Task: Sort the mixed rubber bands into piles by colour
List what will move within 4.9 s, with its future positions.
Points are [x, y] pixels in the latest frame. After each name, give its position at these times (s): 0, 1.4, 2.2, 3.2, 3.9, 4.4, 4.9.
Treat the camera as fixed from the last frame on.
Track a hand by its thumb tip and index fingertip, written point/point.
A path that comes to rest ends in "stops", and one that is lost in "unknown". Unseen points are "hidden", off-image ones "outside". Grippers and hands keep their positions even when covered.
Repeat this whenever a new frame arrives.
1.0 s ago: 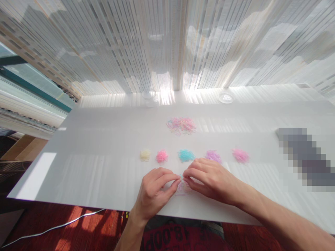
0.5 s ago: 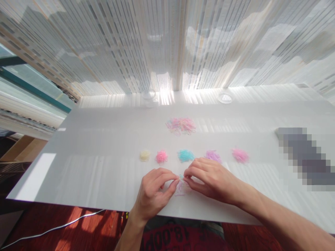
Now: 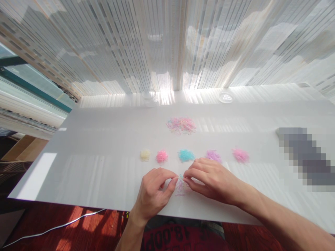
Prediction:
yellow rubber band: [179, 178] [158, 167] [140, 150] hidden hidden hidden hidden
left hand: [174, 178]/[176, 181] [154, 169]/[156, 171] [136, 153]/[139, 152] [132, 155]/[133, 150] [175, 179]/[180, 180] stops
right hand: [186, 177]/[187, 180] [190, 175]/[189, 182] [187, 177]/[188, 183] [193, 181]/[193, 183] [186, 181]/[190, 184] [186, 177]/[187, 181] [185, 179]/[186, 182]

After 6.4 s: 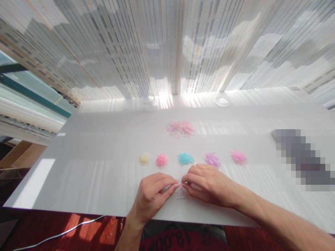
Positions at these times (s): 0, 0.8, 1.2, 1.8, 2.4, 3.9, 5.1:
turquoise rubber band: [181, 183] [182, 180] [182, 180] [193, 158] [191, 155] [188, 153] hidden
left hand: [176, 185]/[178, 186] [177, 183]/[180, 181] [177, 183]/[180, 181] [176, 181]/[178, 177] [176, 180]/[180, 179] [176, 177]/[180, 177] [177, 182]/[181, 181]
right hand: [184, 182]/[185, 185] [187, 178]/[187, 183] [186, 179]/[187, 182] [198, 158]/[196, 161] [195, 157]/[192, 157] [194, 154]/[189, 155] [188, 179]/[187, 183]

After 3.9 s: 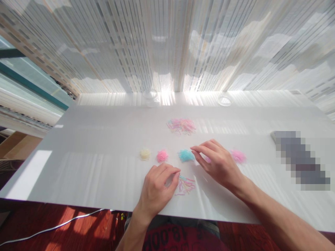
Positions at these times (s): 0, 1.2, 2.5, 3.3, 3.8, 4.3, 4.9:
left hand: [177, 173]/[181, 173] [177, 178]/[181, 177] [177, 179]/[181, 179] [177, 181]/[181, 181] [180, 180]/[182, 175] [178, 178]/[182, 178] [178, 178]/[180, 178]
right hand: [196, 151]/[191, 152] [188, 175]/[187, 179] [191, 172]/[189, 178] [185, 178]/[185, 179] [187, 176]/[186, 180] [189, 174]/[188, 179] [191, 174]/[190, 179]

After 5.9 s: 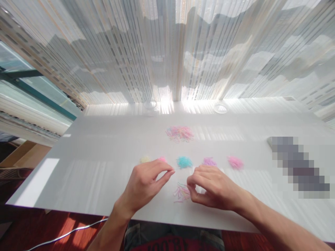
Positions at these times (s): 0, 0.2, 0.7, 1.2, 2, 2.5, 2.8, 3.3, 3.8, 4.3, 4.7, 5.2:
turquoise rubber band: [175, 171] [182, 156] [182, 157] hidden hidden hidden hidden hidden hidden hidden hidden hidden
turquoise rubber band: [187, 184] [185, 187] [184, 187] [190, 178] [182, 153] hidden hidden hidden hidden hidden hidden hidden
left hand: [172, 171]/[174, 173] [179, 157]/[180, 158] [179, 157]/[182, 160] [175, 190]/[180, 189] [172, 191]/[176, 191] [172, 190]/[175, 189] [171, 191]/[177, 185] [174, 185]/[178, 187] [177, 190]/[179, 188] [180, 202]/[180, 190] [170, 202]/[175, 197] [173, 200]/[176, 202]
right hand: [193, 182]/[192, 191] [192, 191]/[194, 199] [192, 192]/[193, 197] [197, 181]/[192, 184] [190, 154]/[179, 152] [201, 195]/[194, 190] [198, 193]/[190, 189] [190, 190]/[187, 188] [192, 188]/[188, 189] [192, 198]/[186, 191] [195, 202]/[188, 199] [190, 202]/[186, 197]

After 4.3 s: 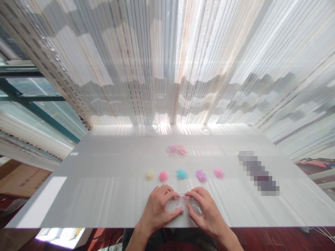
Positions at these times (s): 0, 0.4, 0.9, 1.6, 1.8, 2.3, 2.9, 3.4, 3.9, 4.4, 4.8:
light pink rubber band: hidden hidden hidden [183, 204] [183, 203] [183, 203] [184, 202] [223, 177] hidden hidden hidden
purple rubber band: hidden hidden hidden [182, 205] [182, 203] [182, 204] [184, 203] [224, 179] [223, 178] [204, 176] hidden
left hand: [180, 210]/[180, 199] [172, 210]/[176, 205] [175, 207]/[178, 208] [178, 205]/[182, 207] [178, 206]/[182, 206] [177, 205]/[182, 205] [177, 205]/[181, 204] [175, 201]/[177, 203] stops
right hand: [190, 204]/[185, 198] [192, 208]/[187, 206] [188, 208]/[185, 202] [188, 205]/[185, 204] [189, 205]/[185, 205] [189, 204]/[185, 205] [188, 204]/[185, 204] [226, 179]/[225, 180] [226, 178]/[224, 179] [205, 177]/[205, 178] [209, 178]/[207, 177]

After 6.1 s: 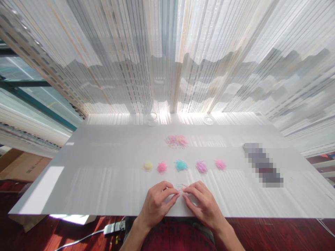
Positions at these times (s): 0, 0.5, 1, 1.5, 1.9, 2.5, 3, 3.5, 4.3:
purple rubber band: [181, 193] [181, 193] [182, 195] [205, 171] [204, 167] hidden hidden hidden hidden
right hand: [186, 195]/[182, 193] [187, 195]/[184, 195] [187, 196]/[184, 196] [208, 174]/[207, 174] [206, 168]/[206, 168] [189, 191]/[185, 192] [187, 193]/[183, 195] [186, 195]/[183, 190] [188, 190]/[186, 192]

